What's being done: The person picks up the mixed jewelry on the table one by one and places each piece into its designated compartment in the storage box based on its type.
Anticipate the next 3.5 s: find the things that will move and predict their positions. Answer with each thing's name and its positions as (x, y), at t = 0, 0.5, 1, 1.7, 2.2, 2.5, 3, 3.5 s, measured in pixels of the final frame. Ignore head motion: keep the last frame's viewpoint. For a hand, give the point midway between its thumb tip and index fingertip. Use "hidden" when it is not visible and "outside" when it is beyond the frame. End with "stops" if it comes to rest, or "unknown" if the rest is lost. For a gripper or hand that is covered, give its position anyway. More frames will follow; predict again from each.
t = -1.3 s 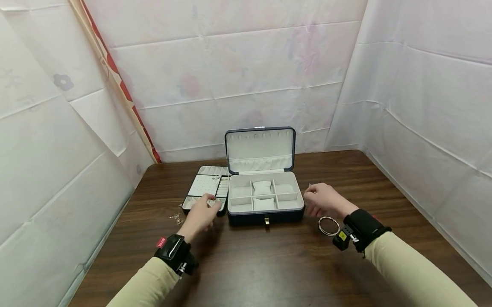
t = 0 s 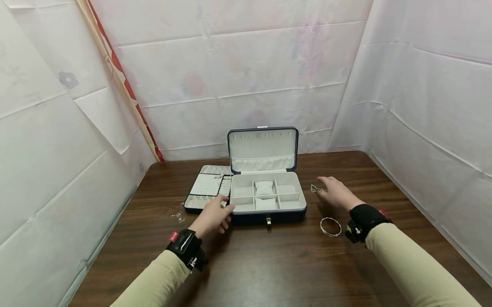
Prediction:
thin silver chain necklace: (316, 188) (317, 190) (312, 188) (313, 193) (314, 199) (314, 197) (309, 175) (298, 171)
right hand: (312, 186) (310, 188) (307, 194) (311, 194) (312, 197) (314, 195) (308, 171) (293, 162)

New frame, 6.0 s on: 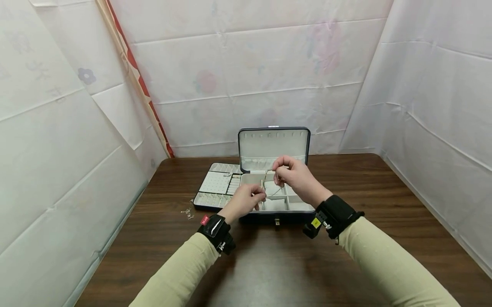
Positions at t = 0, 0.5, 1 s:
left hand: (259, 198) (256, 196) (252, 181)

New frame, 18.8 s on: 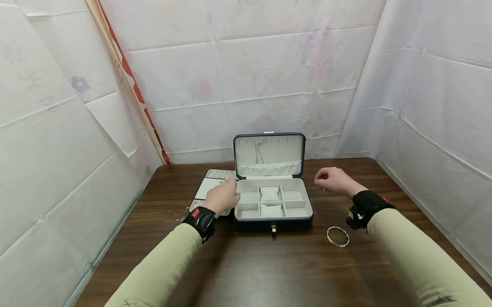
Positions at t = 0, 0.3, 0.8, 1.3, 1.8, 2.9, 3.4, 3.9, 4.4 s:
metal bangle bracelet: (337, 237) (337, 237) (337, 237) (337, 237) (337, 237) (337, 236) (334, 236) (333, 237) (329, 230)
left hand: (229, 191) (227, 201) stops
right hand: (310, 183) (317, 192) (325, 209) (327, 220) (326, 226) (325, 229) (325, 228) (326, 229) (323, 222)

